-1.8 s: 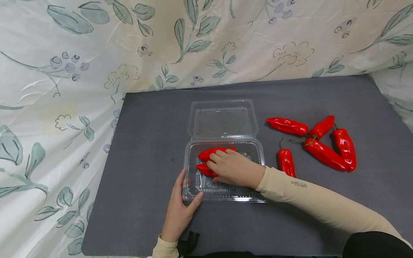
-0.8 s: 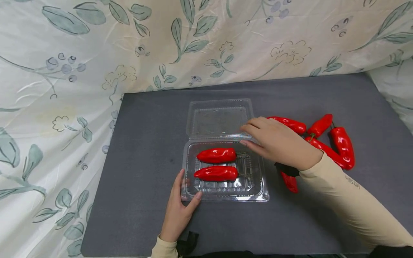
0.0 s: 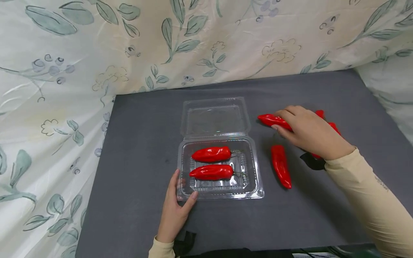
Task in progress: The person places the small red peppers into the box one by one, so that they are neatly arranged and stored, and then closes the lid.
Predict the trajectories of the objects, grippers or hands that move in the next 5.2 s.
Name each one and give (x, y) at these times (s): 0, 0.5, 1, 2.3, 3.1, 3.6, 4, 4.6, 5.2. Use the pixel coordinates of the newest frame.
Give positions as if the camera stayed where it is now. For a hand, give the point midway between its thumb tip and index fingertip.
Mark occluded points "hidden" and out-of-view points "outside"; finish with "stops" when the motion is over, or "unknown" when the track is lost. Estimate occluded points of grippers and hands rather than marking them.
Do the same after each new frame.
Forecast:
long red pepper: (337, 133) hidden hidden (337, 138) (337, 138) (338, 138) (337, 138) (339, 135) (343, 125)
right hand: (277, 124) (299, 123) (314, 125) (340, 131) (338, 134) (338, 137) (338, 135) (341, 131) (345, 120)

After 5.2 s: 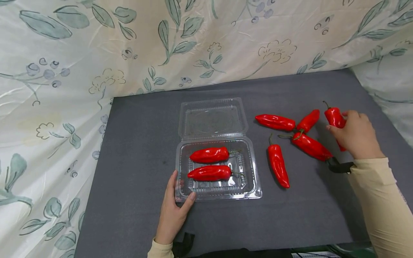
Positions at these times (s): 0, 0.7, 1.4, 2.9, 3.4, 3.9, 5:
long red pepper: (338, 127) (333, 111) (314, 101) (250, 122) (228, 143) (223, 163) (221, 186)
right hand: (341, 122) (334, 107) (313, 98) (249, 123) (226, 147) (219, 167) (217, 189)

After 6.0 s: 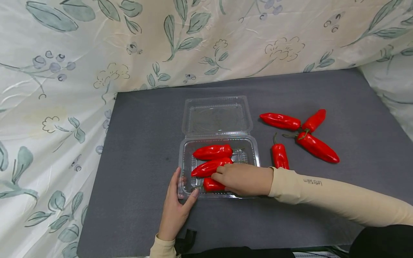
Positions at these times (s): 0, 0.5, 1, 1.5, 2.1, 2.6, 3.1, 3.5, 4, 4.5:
small red pepper: (315, 120) (315, 120) (315, 120) (315, 120) (315, 120) (315, 120) (315, 120) (319, 121) (322, 124) (324, 124)
right hand: (222, 188) (221, 184) (221, 177) (228, 163) (250, 132) (283, 111) (312, 114) (316, 124) (320, 125) (323, 126)

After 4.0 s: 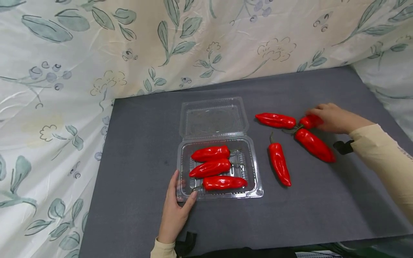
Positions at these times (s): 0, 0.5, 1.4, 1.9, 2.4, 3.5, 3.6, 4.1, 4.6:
small red pepper: (315, 120) (317, 121) (319, 105) (299, 103) (275, 113) (223, 153) (222, 157) (217, 171) (220, 181)
right hand: (315, 122) (317, 123) (319, 107) (299, 107) (273, 112) (222, 157) (219, 161) (216, 173) (216, 185)

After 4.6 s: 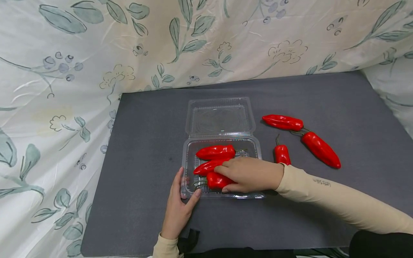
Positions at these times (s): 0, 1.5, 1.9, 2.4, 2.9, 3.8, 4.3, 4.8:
small red pepper: (226, 181) (227, 173) stops
right hand: (222, 184) (223, 176) (225, 171) (235, 154) (272, 130) (315, 134) (317, 138) (316, 141)

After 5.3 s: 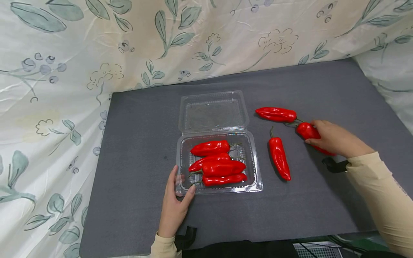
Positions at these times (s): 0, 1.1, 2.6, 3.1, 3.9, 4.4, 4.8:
plump red pepper: (316, 138) (317, 135) (329, 112) (327, 107) (316, 93) (298, 80) (279, 85)
right hand: (312, 135) (313, 131) (327, 106) (326, 100) (317, 87) (297, 78) (279, 85)

